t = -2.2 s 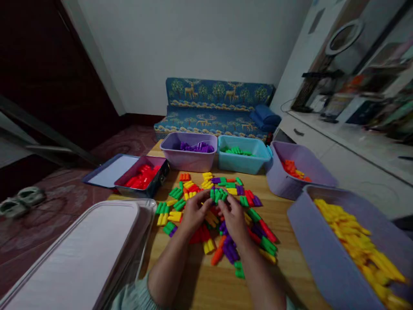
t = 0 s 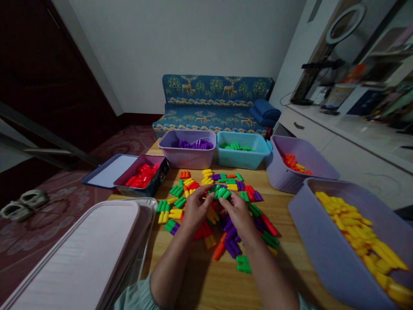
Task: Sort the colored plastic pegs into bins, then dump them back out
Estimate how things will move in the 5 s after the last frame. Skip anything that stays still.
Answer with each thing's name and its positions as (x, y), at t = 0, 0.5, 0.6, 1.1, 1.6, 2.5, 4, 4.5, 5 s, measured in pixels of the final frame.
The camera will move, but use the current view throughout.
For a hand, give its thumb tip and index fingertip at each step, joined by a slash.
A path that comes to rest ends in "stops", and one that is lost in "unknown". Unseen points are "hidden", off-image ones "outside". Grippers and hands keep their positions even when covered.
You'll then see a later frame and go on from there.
green plastic pegs: (221, 193) (234, 153) (237, 148) hidden hidden hidden hidden hidden hidden
green plastic pegs: hidden hidden hidden hidden hidden hidden (214, 201) (213, 196) (206, 194)
left hand: (214, 194)/(215, 186) (229, 153)/(229, 147) (230, 142)/(230, 137) (197, 188)/(199, 177) (174, 197)/(178, 187) (198, 188)/(196, 183) (206, 193)/(204, 198) (194, 181)/(207, 184) (204, 190)/(202, 190)
right hand: (219, 198)/(217, 192) (236, 154)/(236, 155) (240, 144)/(240, 146) (223, 183)/(221, 181) (221, 195)/(218, 192) (227, 197)/(223, 195) (216, 197)/(215, 196) (214, 197)/(214, 190) (221, 196)/(217, 188)

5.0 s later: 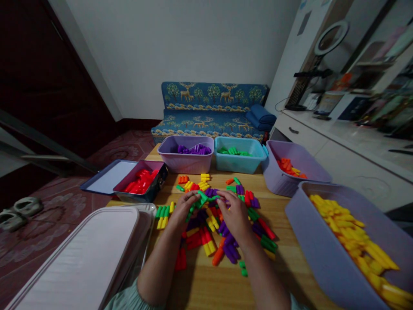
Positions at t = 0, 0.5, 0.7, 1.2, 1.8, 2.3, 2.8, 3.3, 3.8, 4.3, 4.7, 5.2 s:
green plastic pegs: (205, 199) (201, 198) (201, 197) (207, 201) (209, 200) (210, 198) (208, 195) (214, 195) (233, 154) hidden hidden hidden
left hand: (203, 195)/(201, 195) (201, 193)/(199, 194) (201, 193)/(199, 194) (205, 195)/(202, 194) (208, 196)/(208, 192) (210, 200)/(209, 190) (208, 197)/(206, 189) (212, 196)/(209, 189) (219, 150)/(225, 151) (206, 181)/(207, 175) (181, 195)/(185, 186) (181, 194)/(186, 192)
right hand: (220, 200)/(215, 193) (234, 188)/(228, 185) (235, 188)/(230, 186) (212, 201)/(212, 202) (211, 202)/(210, 197) (212, 201)/(214, 196) (217, 206)/(216, 204) (216, 198)/(218, 195) (234, 157)/(238, 157) (231, 187)/(230, 185) (228, 195)/(226, 194) (221, 201)/(217, 199)

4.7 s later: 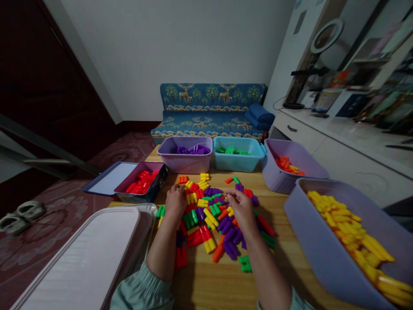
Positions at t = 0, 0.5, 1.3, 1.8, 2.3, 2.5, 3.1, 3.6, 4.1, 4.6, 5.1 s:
green plastic pegs: (215, 209) (215, 209) (215, 208) (217, 209) (215, 206) (215, 205) (216, 203) (212, 201) (213, 197) stops
left hand: (182, 195)/(185, 186) (182, 194)/(186, 192) (193, 213)/(192, 212) (177, 215)/(180, 202) (182, 216)/(183, 192) (183, 214)/(191, 193) (188, 196)/(190, 192) (211, 195)/(213, 186) (215, 197)/(211, 191) (214, 194)/(207, 196) (217, 199)/(210, 199)
right hand: (228, 193)/(225, 193) (221, 199)/(216, 198) (217, 212)/(211, 203) (220, 202)/(218, 198) (216, 206)/(214, 201) (216, 205)/(213, 201) (214, 205)/(212, 203) (213, 202)/(214, 195) (215, 198)/(215, 197) stops

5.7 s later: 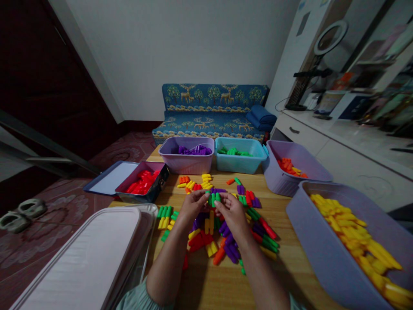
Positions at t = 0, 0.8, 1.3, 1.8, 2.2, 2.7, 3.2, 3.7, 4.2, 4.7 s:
green plastic pegs: (214, 199) (240, 148) hidden hidden hidden hidden hidden hidden hidden hidden
purple plastic pegs: hidden hidden hidden (225, 227) (225, 227) (220, 232) (219, 230) (221, 223) (212, 198) (214, 198)
left hand: (215, 194)/(212, 194) (240, 145)/(239, 141) (237, 155)/(232, 150) (196, 211)/(201, 203) (202, 219)/(215, 209) (205, 212)/(209, 209) (205, 202)/(203, 195) (205, 200)/(205, 193) (215, 203)/(216, 196) (215, 205)/(216, 197)
right hand: (215, 201)/(216, 196) (236, 149)/(239, 147) (234, 158)/(235, 155) (225, 206)/(221, 199) (229, 221)/(222, 212) (227, 236)/(223, 226) (221, 239)/(220, 221) (226, 227)/(222, 225) (214, 201)/(218, 196) (215, 200)/(215, 194)

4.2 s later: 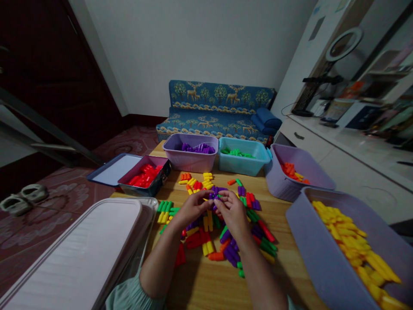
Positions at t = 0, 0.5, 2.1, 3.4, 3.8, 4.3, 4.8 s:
purple plastic pegs: (214, 196) (215, 197) (200, 147) hidden hidden hidden hidden
left hand: (216, 202)/(217, 195) (216, 203)/(217, 197) (198, 143)/(199, 141) (199, 220)/(211, 208) (201, 221)/(214, 208) (208, 221)/(214, 209) (212, 224)/(211, 212)
right hand: (215, 200)/(219, 195) (216, 198)/(216, 193) (202, 146)/(204, 143) (225, 218)/(218, 207) (225, 217)/(218, 208) (222, 216)/(217, 206) (221, 214)/(218, 206)

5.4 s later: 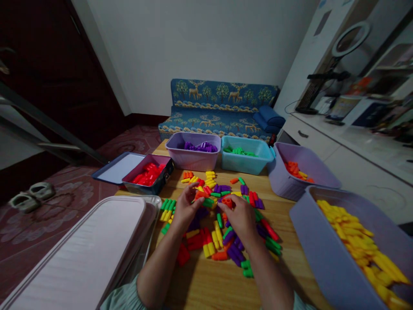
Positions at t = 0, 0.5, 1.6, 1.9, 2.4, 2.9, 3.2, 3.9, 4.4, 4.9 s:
orange plastic pegs: (227, 202) (218, 202) (214, 201) (215, 202) (246, 182) (293, 158) hidden hidden hidden hidden
left hand: (206, 197)/(201, 187) (210, 201)/(205, 194) (212, 200)/(211, 189) (213, 202)/(213, 190) (246, 183)/(245, 170) (286, 167)/(278, 155) (236, 180)/(236, 171) (213, 205)/(222, 194) (212, 207)/(223, 196) (213, 208)/(221, 200)
right hand: (220, 203)/(223, 202) (215, 207)/(216, 204) (214, 204)/(214, 194) (214, 205)/(214, 199) (247, 181)/(246, 182) (292, 158)/(296, 159) (282, 162)/(288, 162) (224, 214)/(221, 200) stops

